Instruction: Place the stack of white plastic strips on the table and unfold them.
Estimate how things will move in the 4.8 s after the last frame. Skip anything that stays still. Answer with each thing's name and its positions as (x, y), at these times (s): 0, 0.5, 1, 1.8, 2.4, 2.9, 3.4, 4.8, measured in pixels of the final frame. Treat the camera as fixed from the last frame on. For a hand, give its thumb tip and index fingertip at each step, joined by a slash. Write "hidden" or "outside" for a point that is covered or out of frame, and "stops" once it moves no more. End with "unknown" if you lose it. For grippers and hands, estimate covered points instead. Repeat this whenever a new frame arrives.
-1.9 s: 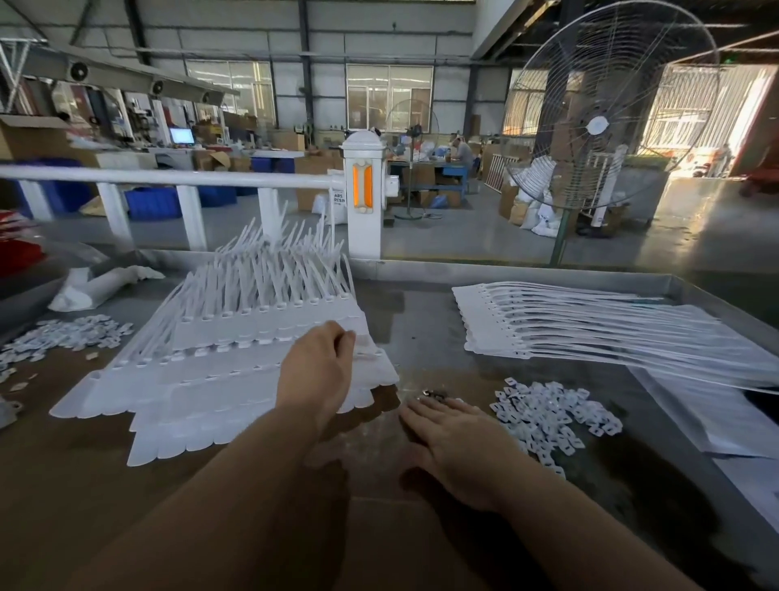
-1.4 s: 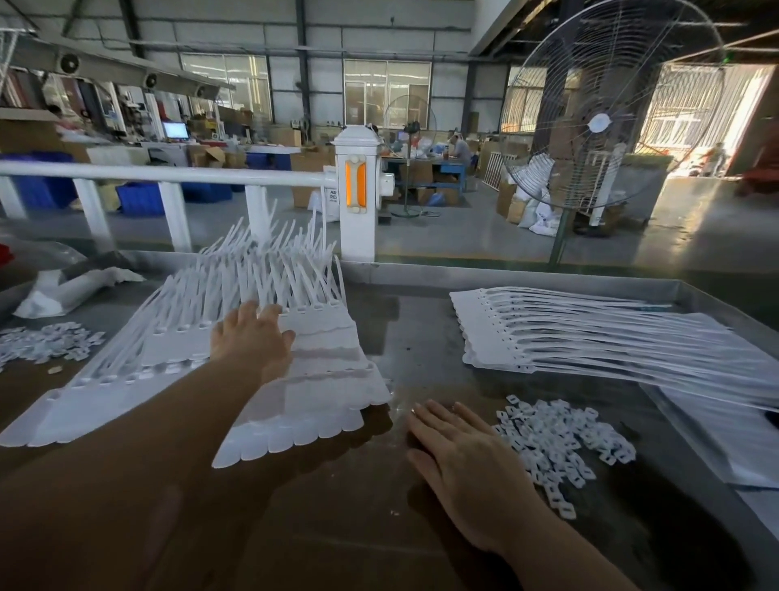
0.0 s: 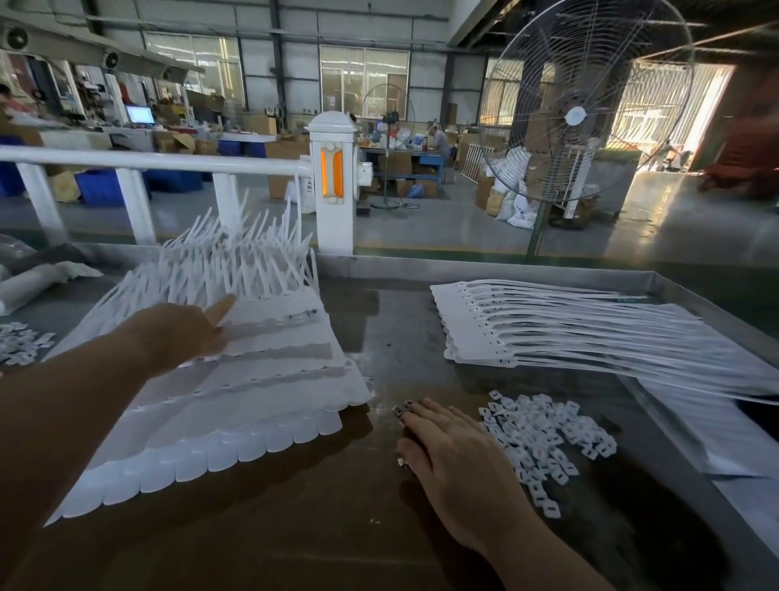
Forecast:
sheet of joined white plastic strips: (225, 301) (241, 233) (397, 340) (490, 457) (474, 453) (465, 454) stops
left hand: (224, 335)/(237, 286) (210, 253)/(239, 217) (335, 372)/(371, 344) (394, 446)/(389, 414) (404, 429)/(400, 408) (410, 439)/(419, 434) (417, 449)/(430, 440) (375, 423)/(379, 424)
right hand: (397, 431)/(392, 393) (402, 429)/(397, 399) (553, 329)/(487, 354) (590, 476)/(586, 453) (518, 434)/(510, 406) (462, 428)/(445, 422) (466, 433)/(449, 427) (476, 434)/(460, 425)

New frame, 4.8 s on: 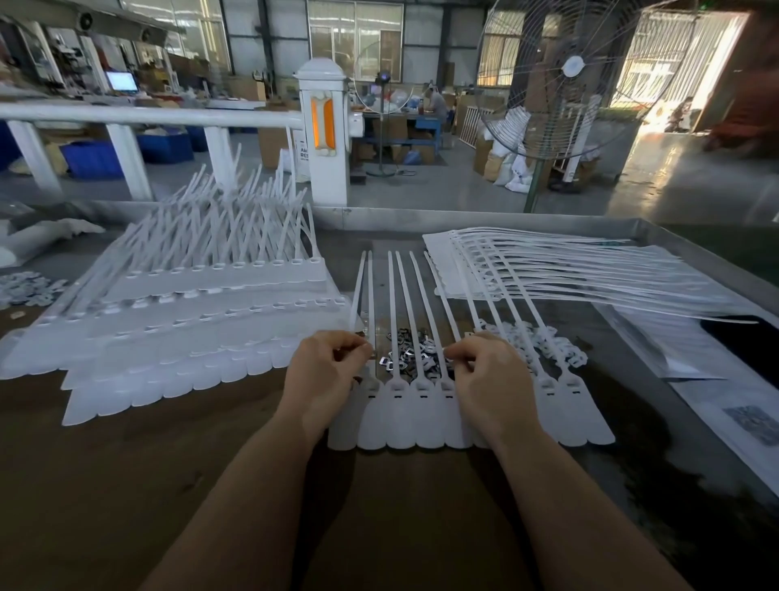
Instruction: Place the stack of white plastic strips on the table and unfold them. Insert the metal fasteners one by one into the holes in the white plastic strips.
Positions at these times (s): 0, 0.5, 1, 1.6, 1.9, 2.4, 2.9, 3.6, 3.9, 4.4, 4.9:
small metal fastener: (369, 351) (349, 378) (349, 383) (349, 388) (345, 388) (345, 388) hidden hidden hidden hidden hidden
small metal fastener: hidden hidden hidden hidden hidden hidden (384, 358) (380, 352) (373, 350) (372, 370) (373, 387)
left hand: (368, 341)/(371, 343) (350, 373)/(353, 376) (353, 375)/(353, 378) (353, 384)/(351, 384) (340, 373)/(346, 365) (359, 359)/(357, 352) (383, 353)/(393, 339) (376, 346)/(380, 343) (371, 347)/(379, 341) (372, 367)/(379, 367) (377, 384)/(373, 381)

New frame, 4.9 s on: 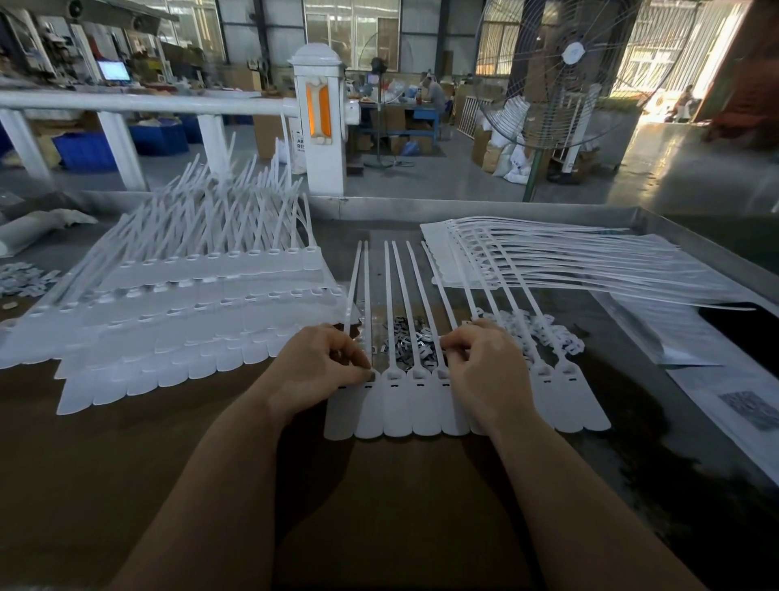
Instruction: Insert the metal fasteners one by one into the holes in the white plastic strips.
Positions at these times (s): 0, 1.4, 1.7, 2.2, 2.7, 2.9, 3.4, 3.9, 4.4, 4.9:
small metal fastener: hidden hidden (385, 342) (389, 341) (395, 342) (406, 343) (412, 353) (394, 367) (395, 376) (393, 375)
left hand: (375, 371)/(371, 369) (385, 337)/(389, 329) (384, 335)/(384, 333) (387, 340)/(394, 340) (393, 339)/(399, 341) (404, 339)/(409, 342) (415, 353)/(416, 350) (402, 364)/(398, 365) (399, 374)/(390, 370) (380, 338)/(383, 335)
right hand: (452, 339)/(442, 335) (452, 339)/(443, 334) (450, 338)/(442, 334) (453, 340)/(443, 337) (437, 339)/(432, 332) (408, 350)/(409, 343) (412, 349)/(415, 351) (426, 347)/(426, 348) (429, 347)/(428, 348) (432, 341)/(431, 341)

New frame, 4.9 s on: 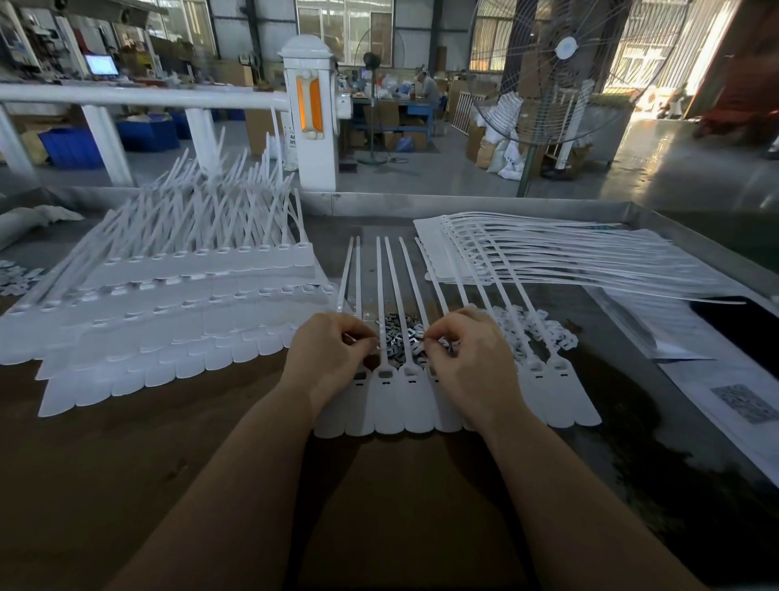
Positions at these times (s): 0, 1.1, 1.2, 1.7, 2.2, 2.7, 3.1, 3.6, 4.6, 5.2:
small metal fastener: hidden hidden hidden hidden hidden (378, 317) (395, 314) (414, 331) (406, 328) (411, 362)
left hand: (373, 334)/(376, 331) (381, 331)/(382, 315) (383, 331)/(383, 317) (382, 334)/(386, 326) (379, 323)/(378, 320) (375, 313)/(379, 310) (389, 314)/(398, 310) (409, 333)/(415, 323) (404, 322)/(408, 328) (423, 357)/(411, 357)
right hand: (426, 337)/(425, 337) (429, 336)/(427, 337) (429, 335)/(427, 336) (429, 336)/(427, 338) (429, 336)/(426, 336) (428, 335)/(425, 335) (426, 332)/(423, 333) (412, 335)/(409, 337) (432, 316)/(430, 325) (434, 322)/(433, 332)

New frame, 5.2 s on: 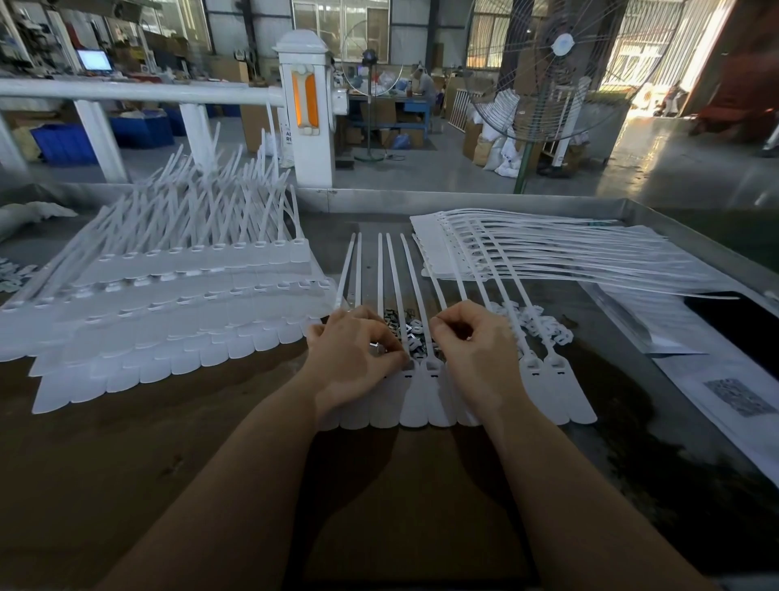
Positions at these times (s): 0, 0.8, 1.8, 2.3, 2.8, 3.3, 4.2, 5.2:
small metal fastener: hidden hidden hidden (386, 327) (412, 328) (434, 348) (436, 353) (437, 364)
left hand: (418, 352)/(406, 352) (404, 336)/(403, 336) (387, 332)/(389, 323) (393, 324)/(396, 324) (410, 332)/(415, 324) (433, 349)/(440, 344) (433, 345)/(441, 342) (425, 353)/(447, 353)
right hand: (429, 318)/(427, 327) (435, 313)/(432, 321) (447, 320)/(440, 322) (444, 318)/(438, 316) (416, 325)/(406, 315) (454, 307)/(439, 302) stops

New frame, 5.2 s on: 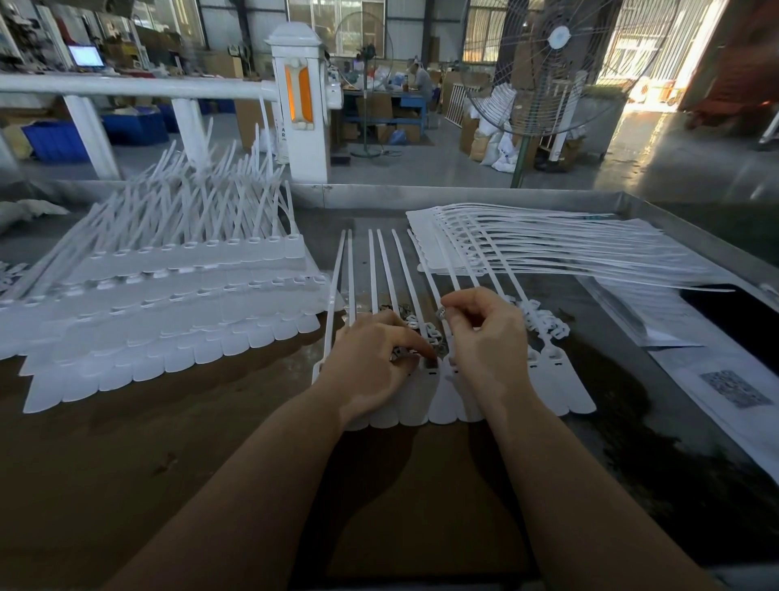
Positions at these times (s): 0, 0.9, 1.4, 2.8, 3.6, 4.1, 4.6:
small metal fastener: hidden (417, 318) (415, 318) (406, 319) (426, 339) (431, 347) (449, 382)
left hand: (421, 349)/(443, 350) (410, 321)/(415, 318) (413, 325)/(416, 322) (404, 324)/(413, 313) (423, 336)/(433, 330) (429, 343)/(438, 341) (452, 381)/(460, 376)
right hand: (450, 304)/(440, 298) (418, 318)/(410, 308) (417, 319)/(410, 310) (495, 320)/(480, 296) (490, 329)/(470, 308) (490, 329)/(468, 309) (480, 330)/(463, 314)

